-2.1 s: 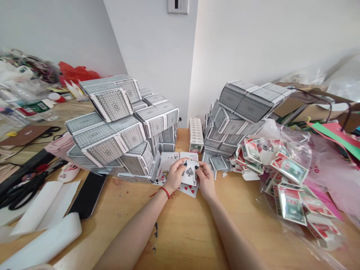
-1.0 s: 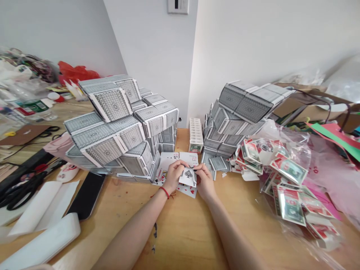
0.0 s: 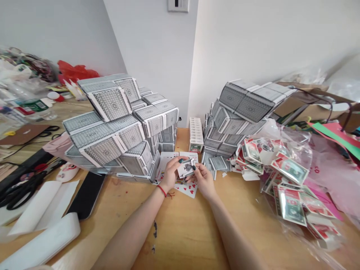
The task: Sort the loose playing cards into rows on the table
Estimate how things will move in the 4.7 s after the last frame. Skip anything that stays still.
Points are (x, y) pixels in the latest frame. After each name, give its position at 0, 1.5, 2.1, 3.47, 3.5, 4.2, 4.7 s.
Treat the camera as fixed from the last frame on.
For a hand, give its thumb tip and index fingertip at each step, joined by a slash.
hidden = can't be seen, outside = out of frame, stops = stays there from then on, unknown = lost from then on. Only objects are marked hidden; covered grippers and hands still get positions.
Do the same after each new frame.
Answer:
ace of spades card with grey patterned back: (187, 169) (187, 170) (191, 162) (191, 171) stops
left hand: (182, 162)/(188, 159) (188, 164)/(187, 159) (187, 164)/(186, 170) (186, 168)/(183, 174) (186, 168)/(183, 174) (186, 167)/(191, 163) (188, 167)/(191, 163)

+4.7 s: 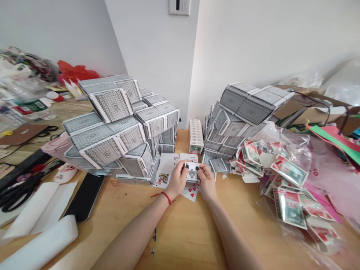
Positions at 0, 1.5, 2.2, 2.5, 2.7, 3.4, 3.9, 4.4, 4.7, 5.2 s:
ace of spades card with grey patterned back: (192, 172) (188, 175) (186, 180) (185, 180) (184, 177) (188, 172) (188, 172) (189, 171) (193, 165) (192, 165)
left hand: (188, 168)/(191, 164) (182, 169)/(188, 171) (183, 170)/(189, 174) (182, 171)/(187, 175) (180, 166)/(186, 167) (190, 169)/(192, 169) (190, 167)/(186, 176) (186, 163)/(186, 170) (188, 166)/(189, 161) (185, 166)/(190, 156)
right hand: (198, 168)/(196, 167) (195, 173)/(195, 171) (192, 175)/(186, 176) (190, 175)/(186, 177) (189, 174)/(185, 173) (189, 172)/(185, 170) (190, 175)/(184, 174) (185, 175)/(185, 172) (193, 170)/(195, 163) (194, 173)/(194, 161)

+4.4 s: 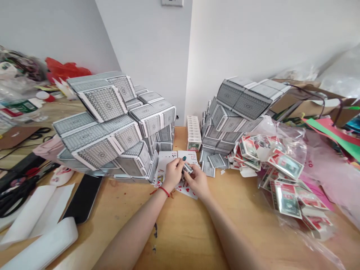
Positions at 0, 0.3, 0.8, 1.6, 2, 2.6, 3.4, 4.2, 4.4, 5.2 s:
ace of spades card with grey patterned back: (187, 168) (192, 162) (191, 162) (190, 168) (191, 166) (194, 165) (192, 166) stops
left hand: (184, 161)/(185, 167) (186, 163)/(187, 158) (184, 164)/(189, 153) (185, 164)/(191, 158) (181, 161)/(186, 156) (188, 170)/(189, 166) (188, 176)/(187, 173) (186, 174)/(188, 171) (187, 174)/(188, 170) (188, 174)/(192, 160)
right hand: (184, 172)/(184, 169) (192, 167)/(193, 160) (192, 170)/(192, 158) (190, 168)/(192, 167) (194, 165)/(193, 162) (197, 163)/(196, 158) (195, 165)/(194, 158) (192, 166)/(193, 159) stops

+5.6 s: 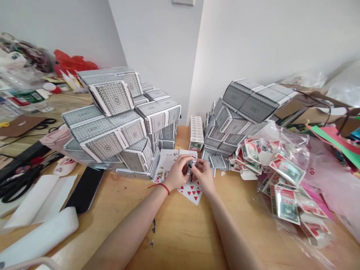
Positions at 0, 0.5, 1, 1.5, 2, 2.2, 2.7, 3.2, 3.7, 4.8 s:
right hand: (191, 166)/(196, 162) (192, 165)/(195, 160) (191, 169)/(195, 158) (194, 171)/(198, 155) (201, 164)/(202, 153) (201, 166)/(202, 153) (198, 164)/(196, 160) (197, 165)/(194, 164) (196, 165)/(193, 168) (193, 169)/(191, 160)

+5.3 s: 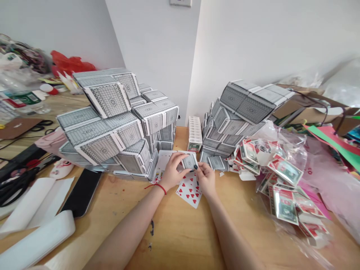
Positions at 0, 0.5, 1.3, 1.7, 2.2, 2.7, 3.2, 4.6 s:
ace of spades card with grey patterned back: (190, 161) (187, 165) (207, 169) (207, 169) (207, 169) (207, 169) (207, 169) (210, 180)
left hand: (189, 169)/(188, 156) (182, 163)/(178, 175) (187, 173)/(179, 183) (187, 173)/(180, 182) (188, 172)/(181, 182) (188, 172)/(181, 182) (188, 172)/(181, 181) (183, 201)/(184, 185)
right hand: (196, 166)/(194, 166) (192, 169)/(190, 172) (229, 169)/(224, 175) (212, 166)/(219, 160) (213, 164)/(220, 160) (216, 165)/(224, 160) (204, 166)/(209, 160) (209, 185)/(211, 176)

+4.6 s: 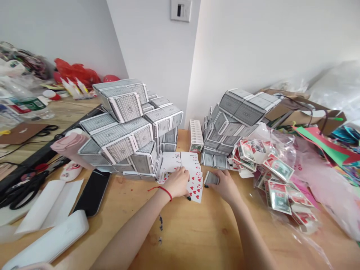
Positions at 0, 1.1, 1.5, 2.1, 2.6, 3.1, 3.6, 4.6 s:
ace of spades card with grey patterned back: (211, 178) (205, 173) (203, 171) (207, 172) (206, 171) (206, 171) (205, 173) (203, 174)
red hearts playing card: (194, 192) (190, 166) (189, 161) (191, 166) (190, 166) (191, 168) (194, 171) (194, 173)
left hand: (188, 198)/(188, 183) (183, 163)/(182, 157) (182, 162)/(179, 158) (183, 167)/(184, 171) (181, 167)/(183, 172) (181, 170)/(186, 174) (184, 170)/(186, 175) (184, 173)/(192, 177)
right hand: (211, 182)/(213, 175) (205, 173)/(206, 168) (204, 172)/(205, 167) (206, 171)/(206, 166) (207, 170)/(204, 165) (205, 169)/(203, 166) (204, 172)/(200, 166) (202, 173)/(200, 167)

